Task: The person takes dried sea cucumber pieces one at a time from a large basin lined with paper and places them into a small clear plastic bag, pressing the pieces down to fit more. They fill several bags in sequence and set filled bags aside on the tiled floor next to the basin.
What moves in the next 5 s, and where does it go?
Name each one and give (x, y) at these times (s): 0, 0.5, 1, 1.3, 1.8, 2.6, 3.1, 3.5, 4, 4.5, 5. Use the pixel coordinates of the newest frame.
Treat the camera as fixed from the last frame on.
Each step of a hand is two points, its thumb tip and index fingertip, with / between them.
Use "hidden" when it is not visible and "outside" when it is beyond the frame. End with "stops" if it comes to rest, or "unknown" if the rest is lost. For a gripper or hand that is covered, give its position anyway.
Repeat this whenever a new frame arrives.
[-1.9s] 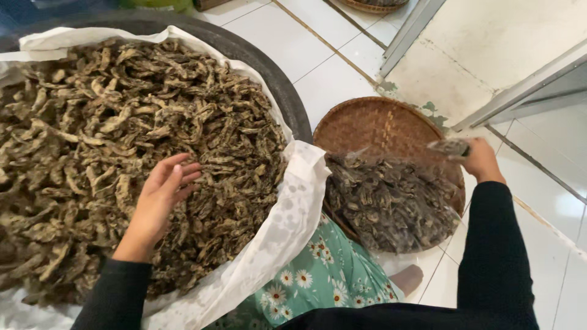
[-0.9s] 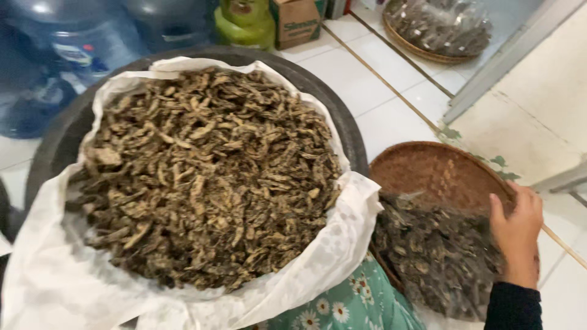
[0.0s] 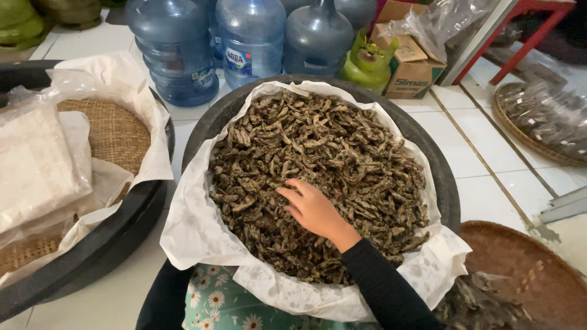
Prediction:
small clear plastic bag: hidden (162, 262) (98, 281) (295, 112) (309, 138) (380, 167) (339, 197) (256, 160) (277, 160) (281, 162) (283, 158)
left hand: (221, 213)/(215, 202) (154, 250)/(146, 265) (115, 286)/(129, 288) (274, 149)/(271, 154) (328, 155)/(321, 148) (361, 175)/(344, 150) (337, 169)/(321, 145) (213, 150)/(210, 146) (234, 149)/(237, 147) (238, 151)/(241, 148) (241, 148)/(242, 146)
right hand: (286, 209)/(280, 191) (308, 201)/(305, 184) (313, 206)/(310, 190) (330, 190)/(330, 176) (342, 184)/(337, 161) (369, 167)/(372, 146) (329, 185)/(330, 156) (318, 254)/(301, 232) (310, 279)/(279, 273) (310, 265)/(296, 269) (335, 237)/(320, 209)

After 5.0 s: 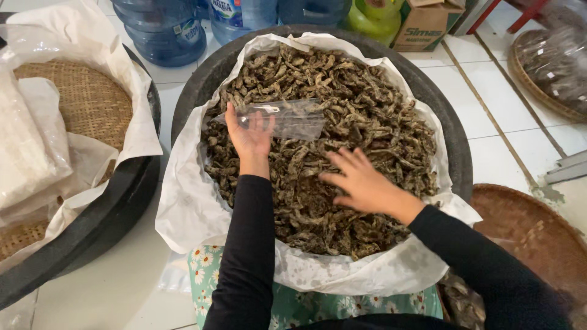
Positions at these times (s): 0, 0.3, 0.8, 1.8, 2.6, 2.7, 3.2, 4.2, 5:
small clear plastic bag: (279, 119) (274, 115) (276, 116) (309, 120) (295, 118) (299, 115) (271, 111) (279, 110) (299, 119)
handful of dried sea cucumber pieces: hidden hidden (354, 151) (415, 51) (334, 97) (334, 99) (292, 101) hidden hidden
left hand: (229, 109)/(231, 106) (226, 111)/(234, 110) (225, 113)/(238, 112) (258, 125)/(272, 126) (240, 135)/(271, 119) (244, 134)/(276, 120) (225, 132)/(252, 118) (230, 125)/(255, 108) (255, 132)/(280, 116)
right hand: (337, 204)/(321, 176) (316, 251)/(287, 228) (347, 168)/(347, 150) (385, 58)/(418, 37) (338, 106)/(333, 86) (336, 108)/(334, 93) (341, 113)/(343, 98) (341, 147)/(347, 143) (324, 113)/(323, 89)

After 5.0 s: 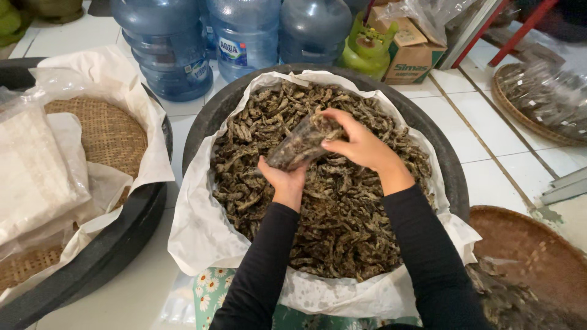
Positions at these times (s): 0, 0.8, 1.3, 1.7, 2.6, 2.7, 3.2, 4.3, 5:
small clear plastic bag: (302, 144) (294, 137) (295, 138) (298, 146) (273, 148) (262, 145) (279, 143) (319, 151) (293, 139)
dried sea cucumber piece: hidden (375, 106) (350, 124) (336, 139) hidden hidden hidden hidden hidden
left hand: (260, 157)/(283, 143) (255, 154)/(276, 137) (256, 151)/(277, 137) (256, 146)/(268, 136) (241, 142)/(253, 132) (237, 140)/(250, 131) (245, 136)/(253, 129) (281, 147)/(300, 135) (256, 151)/(273, 136)
right hand: (326, 138)/(324, 116) (362, 113)/(361, 103) (344, 131)/(344, 120) (335, 162)/(332, 151) (311, 171)/(311, 150) (296, 195)/(304, 157) (296, 213)/(288, 195) (343, 155)/(347, 156) (332, 193)/(329, 176)

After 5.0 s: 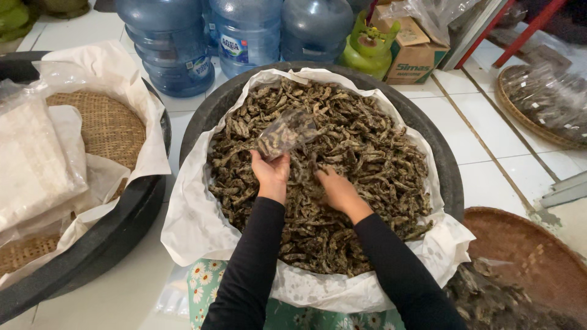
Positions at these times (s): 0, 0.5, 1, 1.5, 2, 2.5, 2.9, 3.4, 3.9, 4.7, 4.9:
small clear plastic bag: (285, 135) (296, 141) (283, 135) (288, 136) (335, 155) (419, 198) outside outside outside hidden hidden
dried sea cucumber piece: (320, 171) (347, 147) hidden hidden hidden hidden hidden hidden hidden hidden hidden
left hand: (248, 146)/(265, 131) (262, 137)/(278, 126) (253, 144)/(265, 131) (254, 137)/(268, 125) (312, 142)/(329, 142) (377, 202)/(387, 195) (370, 189)/(375, 179) (359, 189)/(360, 178) (320, 184)/(322, 175) (210, 238)/(209, 233) (215, 225)/(214, 221)
right hand: (324, 189)/(321, 172) (338, 149)/(352, 143) (322, 155)/(324, 144) (332, 151)/(339, 140) (352, 170)/(351, 163) (433, 238)/(457, 208) outside outside outside (521, 242)/(542, 233) (396, 206)/(404, 189)

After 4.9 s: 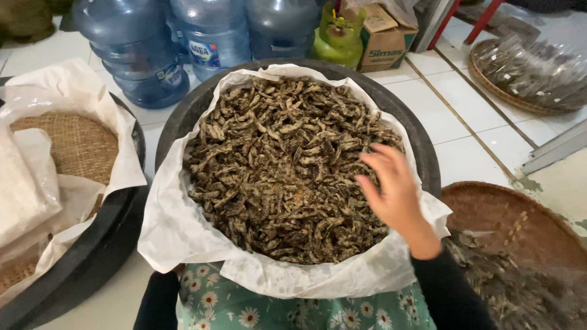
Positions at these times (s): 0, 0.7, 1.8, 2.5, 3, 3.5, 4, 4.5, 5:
small clear plastic bag: hidden hidden (275, 131) (361, 151) (295, 161) (228, 143) (242, 138) (239, 132) (293, 151)
handful of dried sea cucumber pieces: hidden hidden hidden hidden hidden hidden hidden (302, 153) (351, 121)
left hand: (194, 226)/(193, 223) (171, 279)/(173, 278) (302, 144)/(306, 127) (368, 203)/(383, 181) (282, 136)/(262, 120) (171, 153)/(183, 141) (196, 144)/(220, 139) (190, 148)/(210, 146) (252, 153)/(249, 172)
right hand: (362, 177)/(366, 158) (297, 169)/(295, 156) (318, 154)/(314, 144) (369, 130)/(362, 113) (292, 176)/(284, 150) (276, 245)/(238, 221) (247, 235)/(235, 220) (306, 163)/(300, 144) (343, 140)/(336, 113)

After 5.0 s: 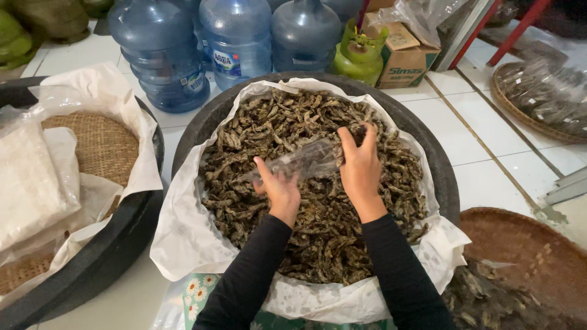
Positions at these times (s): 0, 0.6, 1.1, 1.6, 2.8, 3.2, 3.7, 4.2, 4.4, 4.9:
small clear plastic bag: (299, 162) (300, 155) (300, 151) (302, 157) (300, 156) (247, 146) (248, 146) (274, 150) (297, 156) (300, 158)
handful of dried sea cucumber pieces: (358, 137) (363, 134) (369, 139) (355, 146) (341, 154) hidden hidden hidden hidden hidden
handful of long dried sea cucumber pieces: hidden hidden hidden hidden hidden hidden hidden (373, 121) (374, 122) (337, 124)
left hand: (257, 162)/(254, 180) (249, 164)/(267, 166) (248, 162)/(275, 161) (253, 169)/(276, 159) (249, 172)/(283, 156) (201, 167)/(233, 143) (195, 167)/(225, 147) (221, 165)/(244, 150) (242, 167)/(267, 154) (245, 167)/(278, 157)
right hand: (348, 155)/(343, 128) (366, 141)/(371, 125) (378, 146)/(378, 127) (344, 152)/(343, 136) (363, 149)/(353, 122) (292, 200)/(297, 167) (275, 226)/(265, 213) (358, 131)/(363, 127) (362, 132)/(369, 129) (335, 147)/(335, 139)

